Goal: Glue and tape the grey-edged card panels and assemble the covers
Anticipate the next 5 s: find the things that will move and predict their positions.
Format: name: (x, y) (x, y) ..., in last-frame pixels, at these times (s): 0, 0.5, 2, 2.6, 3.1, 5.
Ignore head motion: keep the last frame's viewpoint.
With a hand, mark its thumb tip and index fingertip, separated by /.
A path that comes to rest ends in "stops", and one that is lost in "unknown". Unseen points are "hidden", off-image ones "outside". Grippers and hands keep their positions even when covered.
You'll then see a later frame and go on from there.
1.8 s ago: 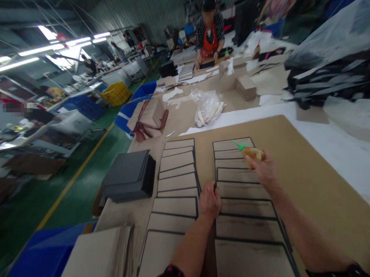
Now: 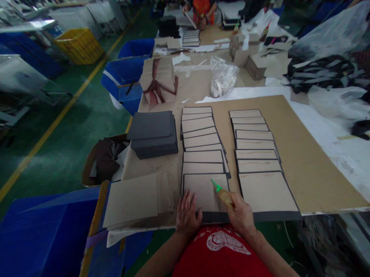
glue bottle with green nozzle: (225, 197) (214, 196) (227, 188) (224, 183) (204, 183) (220, 167)
right hand: (228, 202)/(225, 197) (215, 201)/(214, 197) (223, 190)/(227, 187) (223, 187)/(226, 185) (202, 185)/(204, 183) (218, 169)/(222, 170)

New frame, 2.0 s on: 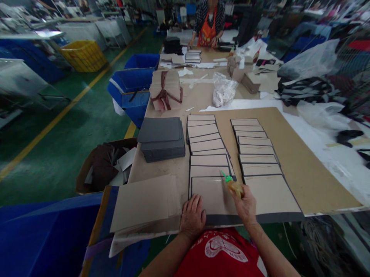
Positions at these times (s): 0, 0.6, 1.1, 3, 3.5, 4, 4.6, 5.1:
glue bottle with green nozzle: (235, 188) (231, 184) (213, 184) (227, 169) (206, 168) (218, 168) (232, 161) (230, 159)
right hand: (232, 190)/(235, 188) (231, 187)/(234, 186) (212, 186)/(213, 184) (225, 171)/(229, 171) (206, 170)/(208, 172) (218, 170)/(221, 171) (229, 163)/(234, 163) (228, 161)/(233, 162)

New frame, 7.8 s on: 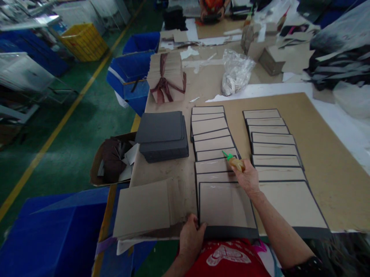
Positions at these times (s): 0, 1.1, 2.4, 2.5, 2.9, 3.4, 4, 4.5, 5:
glue bottle with green nozzle: (236, 163) (215, 166) (238, 151) (237, 149) (224, 152) (214, 153) (230, 144) (226, 141) (219, 143)
left hand: (201, 224)/(198, 223) (214, 205)/(213, 209) (212, 205)/(212, 210) (212, 205)/(212, 210) (212, 206)/(212, 210) (212, 206)/(213, 210) (212, 206)/(212, 210) (192, 162)/(195, 160) (194, 160)/(195, 154)
right hand: (233, 166)/(238, 165) (216, 169)/(218, 170) (236, 152)/(240, 153) (235, 152)/(239, 153) (224, 153)/(225, 154) (213, 154)/(215, 156) (228, 146)/(231, 146) (226, 144)/(229, 144) (220, 144)/(222, 145)

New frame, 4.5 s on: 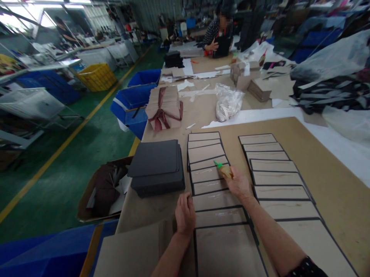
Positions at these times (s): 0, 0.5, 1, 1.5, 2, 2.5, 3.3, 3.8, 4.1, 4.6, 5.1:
glue bottle with green nozzle: (225, 171) (218, 173) (208, 175) (213, 173) (227, 154) (215, 155) (211, 154) (213, 151) (223, 146) (212, 148) (200, 148)
left hand: (189, 199)/(192, 195) (192, 194)/(193, 186) stops
right hand: (225, 174)/(229, 175) (219, 175)/(222, 176) (206, 177)/(209, 179) (213, 176)/(216, 177) (226, 157)/(230, 159) (216, 157)/(217, 158) (210, 157)/(212, 158) (211, 154)/(215, 155) (221, 148)/(225, 150) (211, 150)/(214, 151) (202, 151)/(202, 151)

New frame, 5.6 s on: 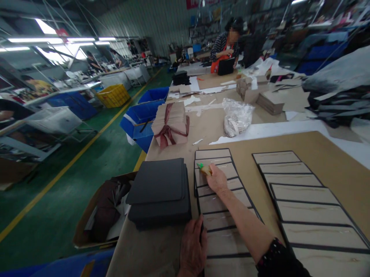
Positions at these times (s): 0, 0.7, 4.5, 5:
glue bottle with green nozzle: (206, 169) (230, 158) outside hidden
right hand: (209, 173)/(209, 173) (228, 160)/(232, 161) outside unknown

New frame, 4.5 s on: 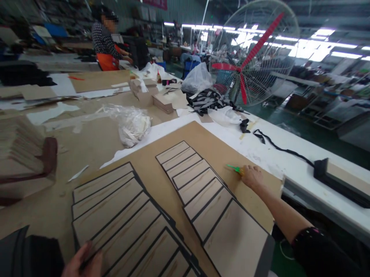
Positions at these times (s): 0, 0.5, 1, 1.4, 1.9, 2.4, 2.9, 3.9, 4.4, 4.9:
grey-edged card panel: (125, 239) (125, 239) (139, 256) (131, 238) (136, 234) (135, 235) (133, 234) (136, 233) (138, 231) (136, 232)

